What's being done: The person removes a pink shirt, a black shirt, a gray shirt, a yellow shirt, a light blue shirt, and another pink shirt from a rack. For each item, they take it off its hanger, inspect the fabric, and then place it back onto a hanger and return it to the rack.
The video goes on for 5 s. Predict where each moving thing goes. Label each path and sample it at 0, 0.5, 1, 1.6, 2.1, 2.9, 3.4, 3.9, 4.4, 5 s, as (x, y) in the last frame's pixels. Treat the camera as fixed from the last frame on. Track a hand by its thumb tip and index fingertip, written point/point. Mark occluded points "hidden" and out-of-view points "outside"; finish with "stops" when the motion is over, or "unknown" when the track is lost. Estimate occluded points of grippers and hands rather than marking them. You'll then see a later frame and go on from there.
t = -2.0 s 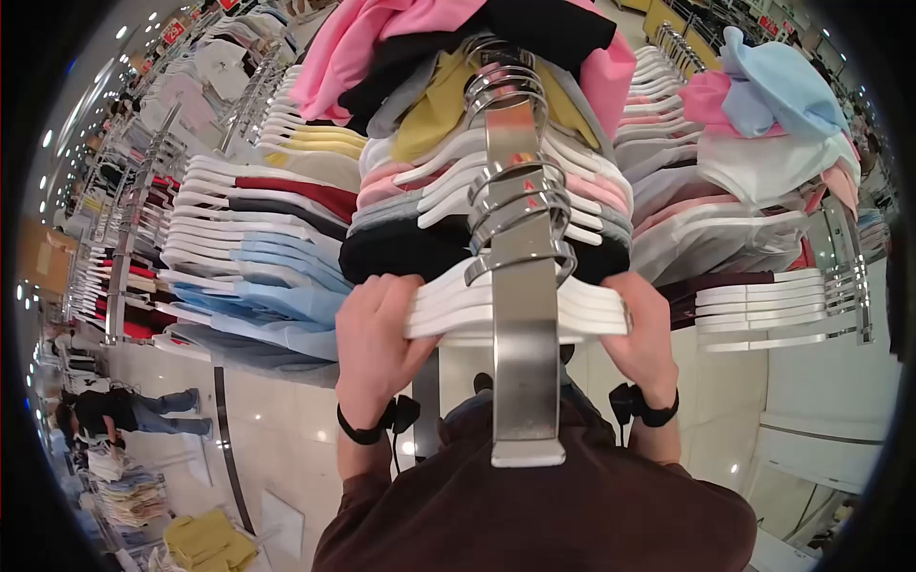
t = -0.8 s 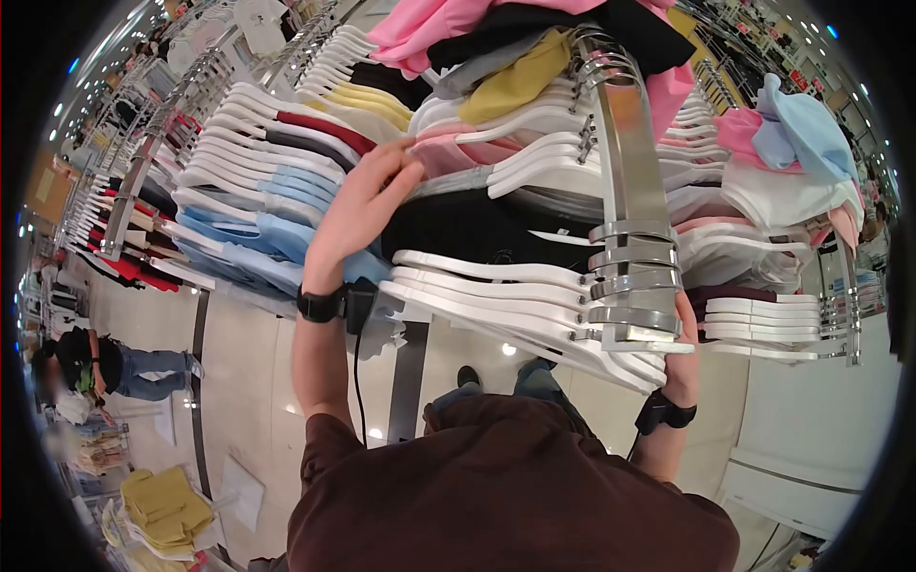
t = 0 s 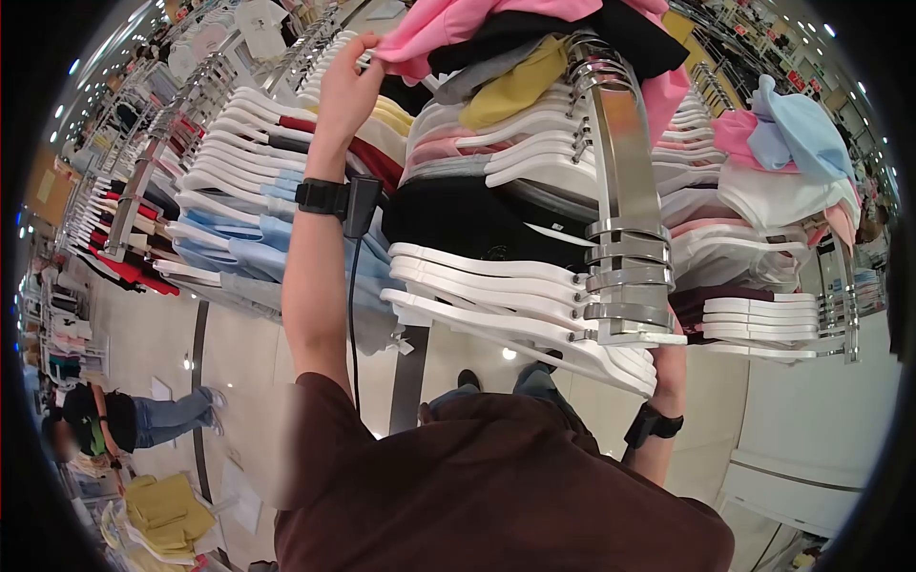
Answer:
pink T-shirt: (444, 24) (578, 5) (752, 170) (751, 448) (608, 445) (591, 474) (586, 475) (588, 472) (581, 479) (590, 491)
right hand: (668, 311)/(640, 290) (723, 310)/(704, 271) (800, 320)/(787, 235) (794, 489)/(800, 483) (651, 431)/(633, 406) (642, 467)/(621, 453) (653, 466)/(640, 465) (604, 489)/(613, 465) (604, 480)/(597, 477) (580, 532)/(566, 514)

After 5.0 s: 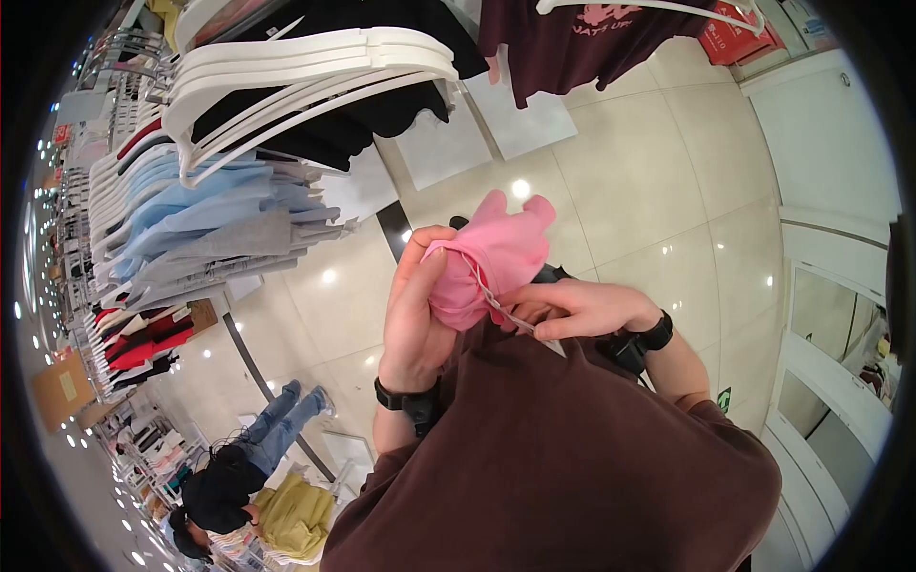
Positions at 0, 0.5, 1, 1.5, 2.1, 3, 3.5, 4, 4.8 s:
pink T-shirt: (487, 257) (499, 248) (502, 266) (503, 261) (506, 241) (341, 256) (305, 279) (314, 248) (317, 250)
white hanger: (188, 67) (188, 67) (188, 67) (188, 67) (188, 67) (188, 67) (179, 72) (185, 51) (500, 50)
left hand: (438, 252)/(449, 233) (487, 278)/(497, 264) (487, 286)/(489, 273) (476, 287)/(479, 273) (431, 272)/(436, 249) (342, 256)/(354, 248) (294, 260)/(303, 252) (297, 236)/(309, 230) (294, 233)/(305, 214)
right hand: (531, 332)/(506, 311) (543, 297)/(512, 289) (523, 246)/(517, 247) (527, 250)/(525, 239) (532, 248)/(542, 221) (407, 111)/(394, 80) (327, 52)/(345, 65) (316, 24)/(329, 37) (705, 115)/(648, 80)

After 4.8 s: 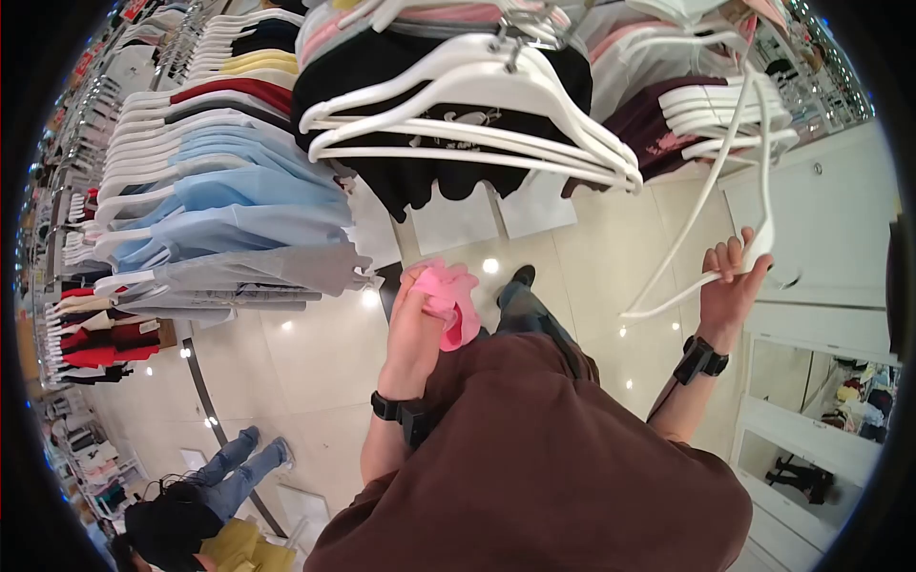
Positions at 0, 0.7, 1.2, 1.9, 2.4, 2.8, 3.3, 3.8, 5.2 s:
pink T-shirt: (451, 303) (465, 306) (495, 304) (478, 332) (443, 307) (463, 279) (489, 284) (478, 289) (495, 302)
white hanger: (761, 236) (625, 304) (644, 312) (571, 284) (536, 286) (534, 286) (532, 294) (529, 299) (499, 248)
left hand: (428, 279)/(438, 262) (446, 290)/(454, 279) (456, 300)/(465, 290) (416, 313)/(440, 280) (389, 295)/(401, 275) (401, 274)/(401, 270) (450, 295)/(444, 286) (450, 315)/(438, 306) (415, 298)/(409, 289)
right hand: (771, 254)/(746, 230) (666, 285)/(590, 303) (655, 317)/(604, 301) (596, 249)/(560, 290) (548, 262)/(535, 287) (546, 272)/(555, 281) (511, 288)/(527, 286) (534, 288)/(539, 286) (571, 290)/(580, 276)

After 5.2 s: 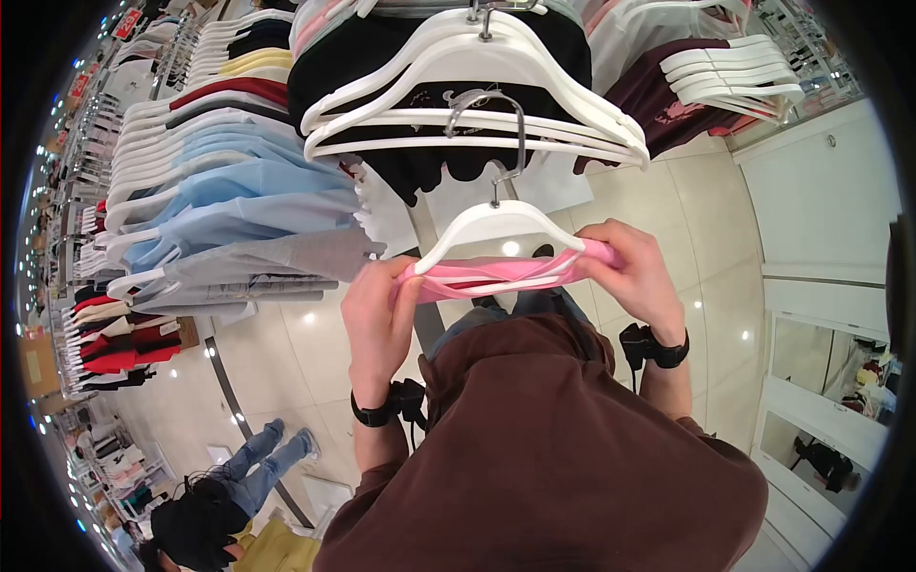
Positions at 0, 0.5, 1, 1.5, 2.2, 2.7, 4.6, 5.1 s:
pink T-shirt: (501, 276) (512, 270) (531, 266) (579, 250) (456, 108) (402, 90) (413, 117) (413, 117)
white hanger: (498, 219) (517, 219) (550, 249) (634, 222) (577, 38) outside stops
white hanger: (465, 21) (465, 21) (465, 21) (467, 23) (493, 60) (488, 76) (448, 18) (448, 18)
bunch of white hangers: (484, 69) (484, 69) (484, 69) (482, 73) (504, 138) (508, 145) (477, 73) (477, 73)
left hand: (419, 276)/(413, 267) (426, 279)/(418, 263) (466, 275)/(458, 263) (420, 109)/(444, 90) (443, 200)/(462, 202) (457, 191)/(468, 162) unknown
right hand: (580, 261)/(589, 247) (602, 247)/(602, 239) (606, 253)/(609, 248) (649, 249)/(663, 264) (605, 72)/(624, 79) outside/(522, 5) unknown

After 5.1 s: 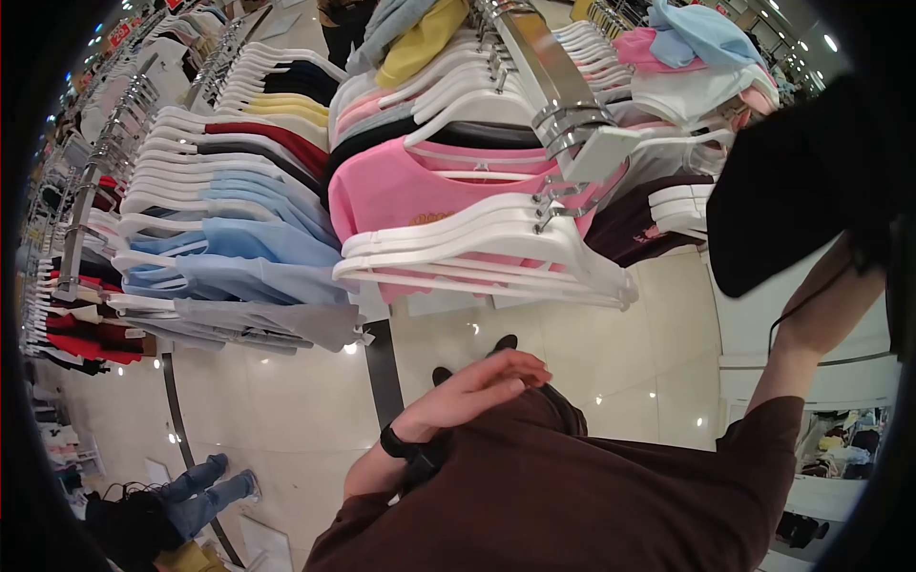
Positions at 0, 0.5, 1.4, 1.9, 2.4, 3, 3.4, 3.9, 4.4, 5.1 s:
black T-shirt: (794, 186) (595, 369) (493, 354) (476, 349) (412, 356) (437, 379) (438, 370) (425, 363) (463, 364) (465, 365)
white hanger: (527, 204) (527, 204) (527, 204) (527, 204) (521, 204) (557, 182) (662, 173) (686, 375) (611, 374) (532, 366)
left hand: (516, 373)/(536, 357) (524, 440)/(532, 335) (430, 361)/(432, 330) (365, 349)/(361, 326) (438, 376)/(433, 366) (412, 366)/(410, 357) (413, 372)/(412, 362) (418, 353)/(405, 357) (456, 370)/(442, 374) (413, 349)/(408, 343)

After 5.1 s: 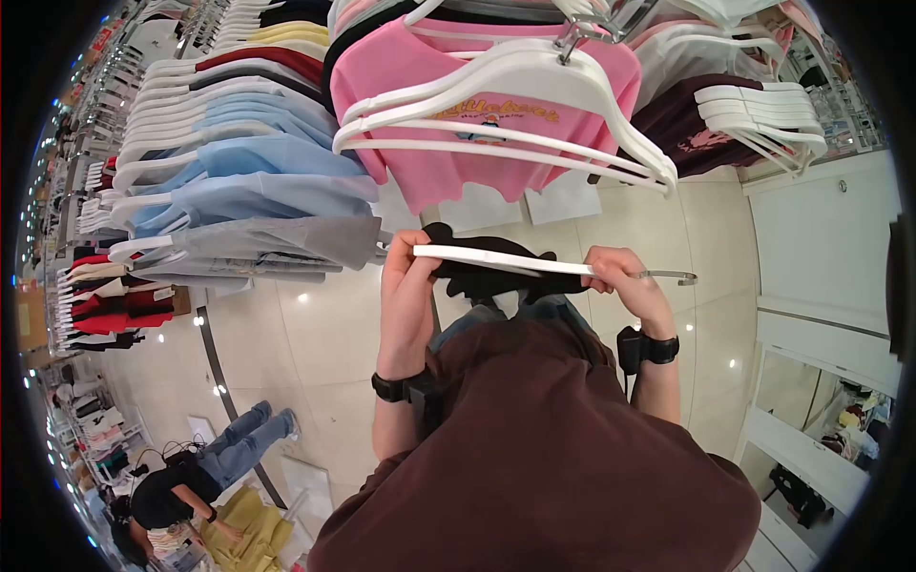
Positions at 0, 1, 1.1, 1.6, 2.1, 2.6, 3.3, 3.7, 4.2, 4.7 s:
black T-shirt: (494, 269) (502, 279) (504, 284) (496, 267) (498, 269) (580, 251) (603, 131) (430, 97) (452, 82) (455, 87)
white hanger: (572, 267) (574, 281) (570, 278) (551, 267) (575, 264) (666, 248) (600, 87) (520, 40) (525, 37) (499, 31)
bunch of white hangers: (537, 83) (537, 83) (537, 83) (537, 83) (537, 83) (544, 79) (533, 150) (549, 126) (558, 120) (538, 93)
left hand: (434, 252)/(428, 245) (436, 252)/(441, 248) (437, 256)/(439, 252) (494, 279)/(502, 260) (475, 279)/(464, 271) (499, 177)/(482, 127) (440, 196)/(465, 177) (460, 153)/(474, 136) (483, 144)/(503, 154) (478, 126)/(499, 112)
right hand: (594, 262)/(592, 284) (589, 276)/(592, 298) (584, 279)/(589, 295) (551, 263)/(560, 268) (582, 272)/(578, 259) (669, 254)/(670, 252) (652, 73)/(624, 47) outside (633, 30)/outside unknown

